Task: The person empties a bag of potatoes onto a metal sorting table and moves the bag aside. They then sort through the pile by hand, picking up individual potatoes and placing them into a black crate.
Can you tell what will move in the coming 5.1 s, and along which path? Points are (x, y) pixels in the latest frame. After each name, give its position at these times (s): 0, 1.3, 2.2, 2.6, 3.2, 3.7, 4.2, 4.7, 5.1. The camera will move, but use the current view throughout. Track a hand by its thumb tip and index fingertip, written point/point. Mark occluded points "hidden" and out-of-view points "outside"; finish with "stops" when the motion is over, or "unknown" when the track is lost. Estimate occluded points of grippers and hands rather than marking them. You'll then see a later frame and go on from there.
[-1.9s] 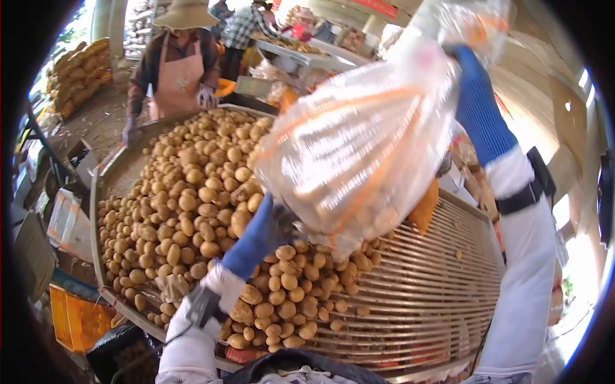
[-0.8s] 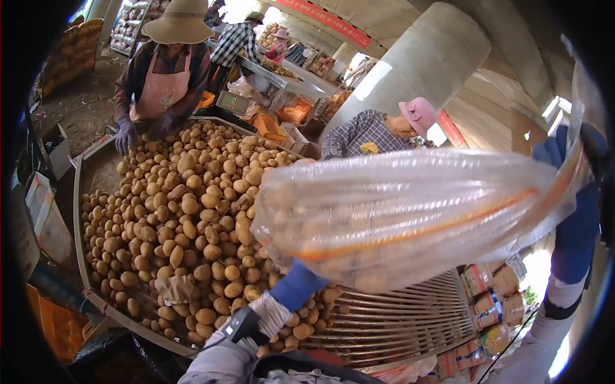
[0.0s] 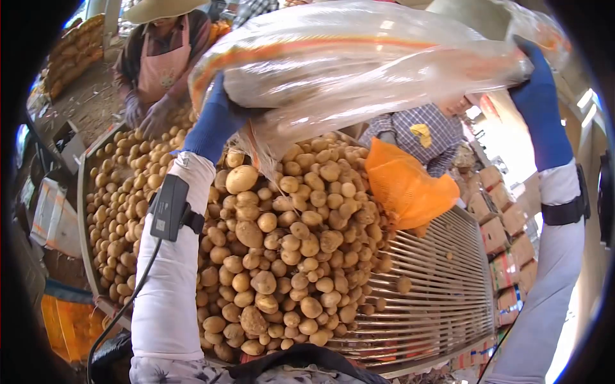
translucent white sack with orange stripes: (365, 67) (445, 252) (452, 277) (466, 316) (470, 368) outside outside outside (468, 366)
left hand: (233, 67)/(250, 69) (336, 325)/(337, 291) (330, 325)/(328, 293) (328, 326)/(323, 295) (396, 313)/(393, 307) (472, 371)/(465, 374) (448, 382)/(446, 377) (463, 360)/(465, 355) (464, 352)/(471, 340)
right hand: (513, 53)/(505, 37) (548, 277)/(544, 272) (539, 297)/(534, 296) (548, 349)/(546, 347) (525, 381)/(523, 379) outside outside outside (496, 357)/(495, 358)

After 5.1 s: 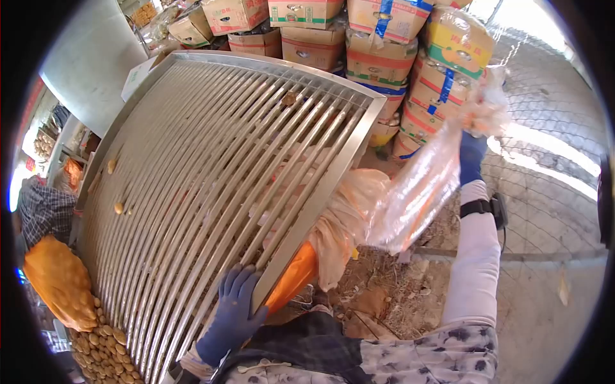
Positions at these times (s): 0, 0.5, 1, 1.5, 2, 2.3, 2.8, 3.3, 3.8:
translucent white sack with orange stripes: (423, 187) (361, 204) (361, 206) (353, 221) (353, 221) (353, 221) hidden hidden hidden
left hand: (267, 311)/(253, 272) (271, 301)/(257, 267) (272, 305)/(253, 271) (269, 311)/(258, 278) outside outside outside outside outside
right hand: (464, 123)/(466, 122) (299, 198)/(300, 196) (313, 219)/(316, 204) (317, 257)/(317, 237) (234, 377)/(234, 369) outside outside (127, 346)/(121, 328) (129, 356)/(115, 339)

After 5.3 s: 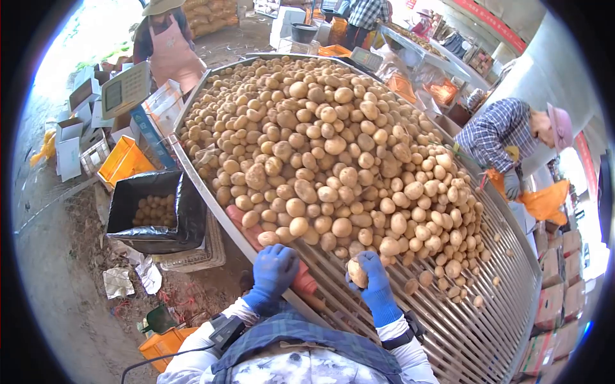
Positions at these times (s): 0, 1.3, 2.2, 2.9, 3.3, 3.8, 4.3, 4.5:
round scuffed potato: (357, 273) (190, 193) (204, 200) (194, 156) (212, 150) (211, 152) (195, 162) (177, 167)
large rough-skinned potato: (256, 177) (245, 166) (220, 173) (213, 131) (222, 125) (229, 129) (212, 144) (189, 148)
left hand: (296, 260)/(292, 257) (174, 185)/(189, 177) (210, 185)/(221, 177) (199, 135)/(215, 135) (217, 126)/(223, 131) (213, 128)/(230, 135) (199, 138)/(216, 144) (176, 147)/(192, 145)
right hand: (363, 259)/(358, 260) (250, 155)/(248, 158) (211, 184)/(221, 157) (209, 139)/(217, 146) (220, 128)/(232, 135) (241, 126)/(246, 130) (218, 140)/(222, 141) (224, 144)/(224, 147)

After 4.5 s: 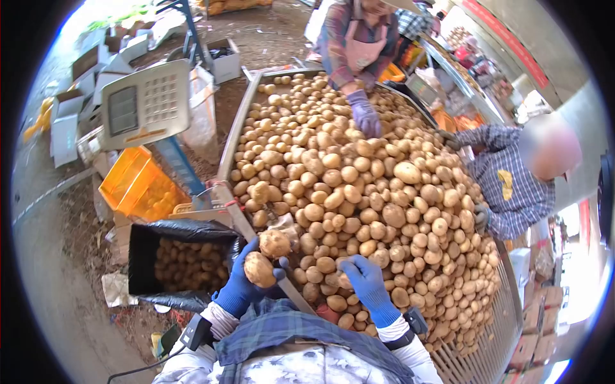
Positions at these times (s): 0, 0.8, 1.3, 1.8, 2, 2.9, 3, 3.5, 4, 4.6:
round scuffed potato: (259, 270) (110, 172) hidden hidden hidden hidden hidden hidden hidden hidden
dark brown oval potato: (394, 216) (394, 216) (394, 216) (394, 216) (394, 216) (290, 248) (290, 248) (294, 257) (289, 249) (288, 247)
large yellow oval potato: (407, 173) (407, 173) (407, 173) (407, 173) (407, 173) (402, 170) (398, 171) (302, 216) (282, 206) (281, 205)
tan oval potato: hidden hidden hidden hidden hidden hidden hidden hidden (305, 160) (308, 212)
left hand: (251, 236)/(278, 237) (98, 186)/(119, 173) (248, 216)/(259, 216) (300, 245)/(301, 241) (300, 243)/(302, 240) (291, 220)/(302, 226) (291, 220)/(300, 226) (289, 216)/(307, 220) (262, 207)/(295, 204) (261, 207)/(293, 203)
right hand: (343, 264)/(340, 264) (356, 258)/(351, 266) (358, 257)/(348, 263) (390, 223)/(405, 210) (388, 220)/(404, 202) (404, 178)/(410, 156) (399, 181)/(404, 160) (307, 206)/(307, 194) (304, 170)/(303, 149) (311, 203)/(308, 194)

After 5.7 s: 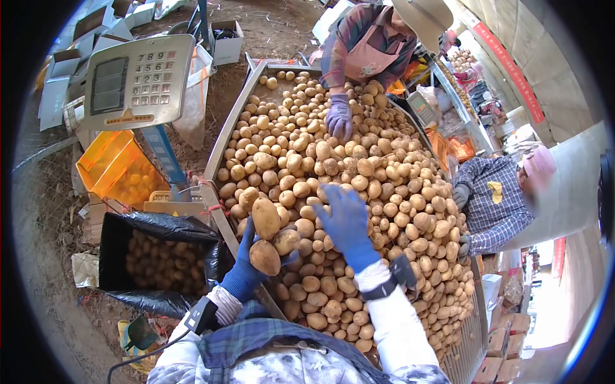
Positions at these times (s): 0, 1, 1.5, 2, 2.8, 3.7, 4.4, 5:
dark brown oval potato: (265, 257) (219, 266) (90, 167) hidden hidden hidden hidden hidden
large yellow oval potato: (265, 218) (209, 224) (83, 154) hidden hidden hidden hidden hidden
tan oval potato: (286, 242) (236, 247) (101, 152) hidden hidden hidden hidden hidden
small smooth oval potato: hidden hidden hidden hidden (267, 215) (284, 256) (261, 270) (281, 280)
rough potato with a root: hidden hidden hidden hidden hidden hidden (364, 272) (343, 285)
smooth tan potato: hidden hidden hidden hidden hidden hidden (365, 253) (340, 267)
left hand: (245, 219)/(281, 218) (196, 228)/(219, 214) (75, 164)/(95, 151) (182, 171)/(192, 171) (266, 205)/(275, 209) (264, 226)/(293, 236) (245, 229)/(290, 242) (286, 247)/(311, 263)
right hand: (312, 205)/(323, 190) (293, 242)/(291, 228) (286, 247)/(286, 236) (286, 244)/(285, 236) (315, 255)/(313, 248) (344, 238)/(356, 218) (387, 244)/(355, 242) (350, 263)/(336, 259)

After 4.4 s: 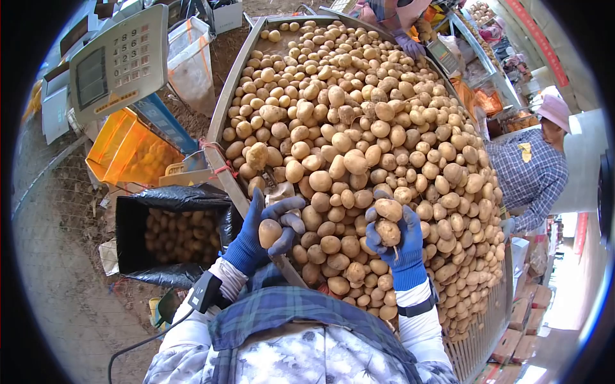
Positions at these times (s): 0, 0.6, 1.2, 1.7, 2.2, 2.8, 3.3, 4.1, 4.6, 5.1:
small smooth oval potato: (270, 233) (291, 244) (291, 251) (338, 258) (277, 272) (286, 299) (327, 325) (346, 334) (346, 350) (362, 380)
rough potato with a root: (387, 232) (363, 248) (322, 235) (350, 237) (291, 256) (300, 287) (344, 320) (355, 340) (352, 356) (362, 383)
smooth tan potato: (388, 209) (359, 226) (351, 250) (371, 282) (386, 305) (378, 314) (385, 339) (384, 367) (384, 379) outside
potato with peeling skin: hidden hidden hidden hidden (364, 280) (372, 289) (384, 319) (372, 333) (365, 340) (376, 373)
left hand: (251, 189)/(301, 199) (295, 206)/(327, 223) (293, 208)/(323, 218) (342, 243)/(350, 223) (298, 274)/(299, 243) (289, 277)/(301, 266) (339, 313)/(352, 297) (355, 348)/(373, 317) (369, 335)/(370, 340) (386, 364)/(382, 377)
right hand: (414, 199)/(377, 196) (371, 221)/(355, 218) (347, 258)/(352, 238) (348, 279)/(337, 252) (376, 299)/(373, 289) (370, 305)/(371, 277) (400, 324)/(381, 307) (365, 343)/(384, 324) (404, 378)/(398, 362) outside

